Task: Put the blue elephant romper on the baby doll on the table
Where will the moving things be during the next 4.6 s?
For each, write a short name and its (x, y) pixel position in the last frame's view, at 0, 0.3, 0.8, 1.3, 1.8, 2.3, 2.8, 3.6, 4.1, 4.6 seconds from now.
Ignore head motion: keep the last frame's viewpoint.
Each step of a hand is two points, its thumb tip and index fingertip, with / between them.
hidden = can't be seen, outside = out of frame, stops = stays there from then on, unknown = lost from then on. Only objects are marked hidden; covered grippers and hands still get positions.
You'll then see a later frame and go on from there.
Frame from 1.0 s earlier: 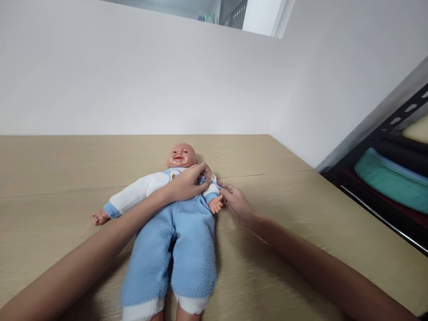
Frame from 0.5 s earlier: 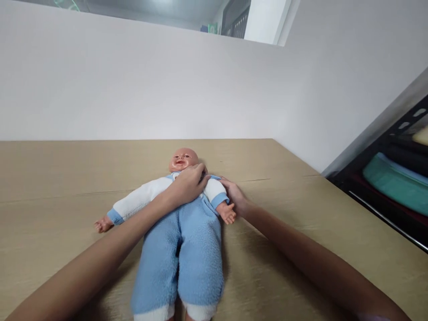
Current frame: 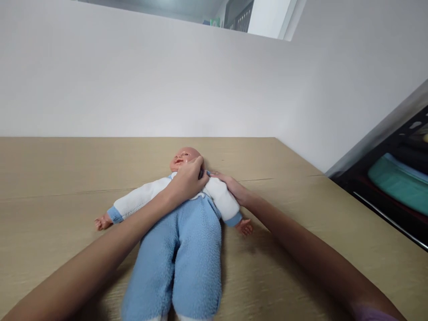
baby doll in white shirt: (182, 217) (182, 217) (182, 217) (182, 216) (184, 217) (195, 217) (197, 212) (194, 212) (188, 209) (150, 210)
blue elephant romper: (179, 234) (179, 235) (179, 234) (180, 233) (183, 231) (197, 229) (200, 225) (194, 226) (186, 231) (141, 236)
left hand: (203, 173)/(203, 174) (197, 174)/(199, 173) (198, 174)/(198, 172) (199, 174)/(196, 173) (157, 200)/(156, 203) (163, 208)/(163, 213) (164, 210)/(164, 210) (227, 191)/(227, 173) (212, 136)/(205, 130) (124, 135)/(135, 142)
right hand: (209, 172)/(203, 179) (222, 197)/(218, 188) (213, 192)/(216, 189) (219, 194)/(220, 180) (218, 196)/(219, 204) (222, 192)/(221, 195) (217, 190)/(219, 192) (238, 185)/(238, 172) (235, 190)/(241, 177) (217, 204)/(215, 204)

